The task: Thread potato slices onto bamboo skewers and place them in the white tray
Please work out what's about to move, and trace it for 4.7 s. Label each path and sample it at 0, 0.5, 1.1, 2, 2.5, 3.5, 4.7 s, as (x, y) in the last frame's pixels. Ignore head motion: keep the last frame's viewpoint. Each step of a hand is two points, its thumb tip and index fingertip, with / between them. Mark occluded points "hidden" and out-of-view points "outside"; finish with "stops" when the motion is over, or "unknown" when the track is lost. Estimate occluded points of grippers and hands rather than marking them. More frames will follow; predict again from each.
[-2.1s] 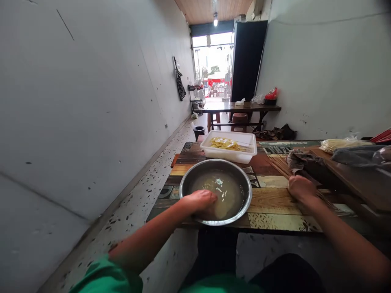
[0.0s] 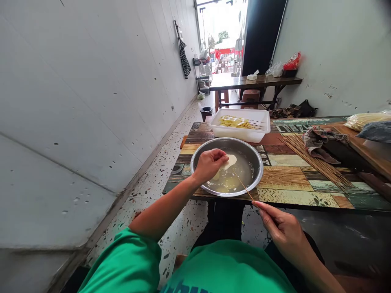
right hand: (259, 212)/(251, 205) (254, 208)/(248, 205) (258, 210)/(250, 207) (263, 218)/(254, 212) (267, 224)/(256, 217) (260, 214)/(254, 207) (258, 213)/(251, 216)

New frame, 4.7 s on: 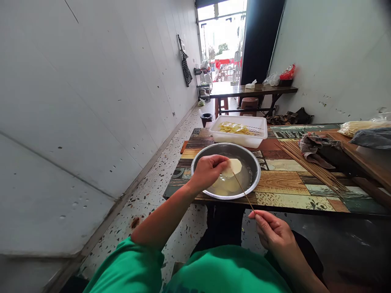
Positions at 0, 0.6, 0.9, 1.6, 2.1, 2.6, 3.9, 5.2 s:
bamboo skewer: (245, 194) (246, 195) (248, 196) (261, 180) (262, 169) hidden (248, 184) (249, 184)
large round potato slice: (233, 167) (235, 167) (243, 177) (262, 180) (269, 183) hidden (256, 194) (259, 196)
left hand: (231, 164)/(231, 163) (235, 167)/(231, 169) (240, 172)/(238, 176) (245, 175)/(247, 176) (231, 192)/(237, 183) (228, 156)/(226, 154) (226, 155)/(224, 157) (226, 150)/(227, 153)
right hand: (256, 215)/(249, 219) (259, 218)/(254, 226) (254, 210)/(249, 217) (270, 199)/(263, 201) (277, 204)/(270, 205) unknown

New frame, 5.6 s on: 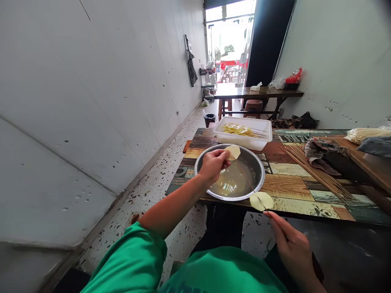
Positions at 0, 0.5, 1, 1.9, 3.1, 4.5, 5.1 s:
large round potato slice: (261, 201) (265, 197) (269, 203) (268, 203) (257, 207) (264, 205) (262, 208)
left hand: (230, 151)/(229, 153) (234, 152)/(231, 154) (235, 155)/(230, 153) stops
right hand: (269, 221)/(264, 214) (276, 213)/(268, 213) (280, 221)/(272, 220) (280, 221)/(271, 220) (266, 225)/(259, 234) (276, 228)/(266, 228) (271, 229)/(264, 222)

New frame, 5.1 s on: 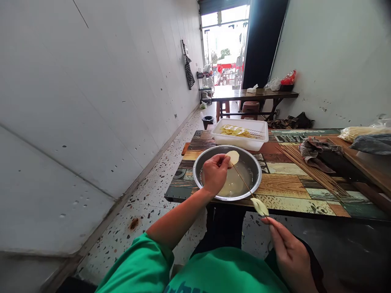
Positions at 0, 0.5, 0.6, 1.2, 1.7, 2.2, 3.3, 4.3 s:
bamboo skewer: (250, 191) (249, 192) (249, 191) (250, 191) (254, 190) (255, 189) (258, 197) (260, 196)
large round potato slice: (260, 207) (258, 207) (261, 207) (259, 207) (264, 205) (262, 204) (270, 215) (271, 213)
round potato slice: (232, 158) (230, 157) (231, 157) (232, 157) (235, 157) (249, 171) (241, 162) (245, 163)
left hand: (230, 157)/(230, 158) (230, 155)/(228, 159) (230, 154)/(228, 158) (231, 154)/(229, 157) (235, 155)/(232, 160) (248, 166)/(242, 170) (240, 160)/(236, 164) (245, 162)/(242, 165)
right hand: (268, 227)/(262, 221) (268, 225)/(261, 225) (269, 227)/(264, 220) (269, 223)/(264, 227) (271, 223)/(265, 222) (270, 225)/(264, 221) (279, 236)/(270, 232) (280, 232)/(272, 232)

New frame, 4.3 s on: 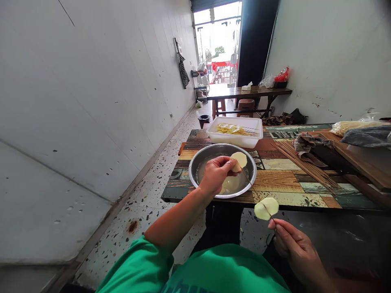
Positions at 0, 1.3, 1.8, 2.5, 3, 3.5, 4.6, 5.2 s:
bamboo skewer: (256, 192) (255, 199) (255, 197) (255, 197) (252, 185) (261, 176) hidden (244, 190)
large round potato slice: (266, 208) (265, 217) (268, 213) (265, 213) (259, 198) (267, 188) hidden (253, 201)
round potato slice: (239, 160) (239, 164) (237, 163) (236, 164) (244, 171) (259, 173) hidden (243, 189)
left hand: (239, 159)/(237, 162) (239, 158)/(234, 161) (236, 158)/(233, 160) (234, 160)/(232, 161) (243, 169)/(242, 170) (238, 167)/(238, 166) (224, 163)/(220, 163) (222, 154)/(220, 156)
right hand: (275, 226)/(267, 227) (278, 236)/(269, 242) (280, 243)/(271, 230) (280, 233)/(272, 239) (268, 218)/(262, 220) (273, 205)/(266, 207) unknown

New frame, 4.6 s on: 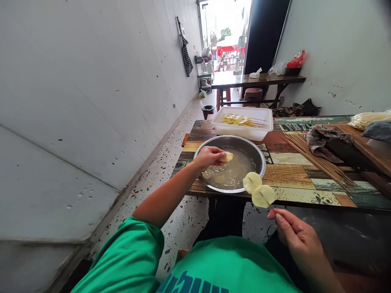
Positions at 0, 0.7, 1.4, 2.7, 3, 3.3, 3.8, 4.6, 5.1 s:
bamboo skewer: hidden (251, 185) (251, 184) (251, 183) (252, 186) (253, 187) (253, 188) (259, 188) (258, 187)
large round potato slice: hidden (261, 198) (261, 196) (260, 195) (260, 199) (261, 200) (262, 203) (272, 204) (270, 203)
round potato slice: hidden (250, 184) (251, 182) (250, 180) (250, 184) (251, 183) (252, 187) (260, 190) (258, 188)
small oval potato slice: (227, 157) (228, 150) (229, 150) (232, 149) (235, 152) (233, 151) (234, 151) (233, 149) (231, 149)
left hand: (231, 156)/(227, 156) (229, 147)/(226, 148) (229, 148)/(228, 148) (232, 150)/(228, 151) (234, 149)/(230, 151) (234, 148)/(229, 150) stops

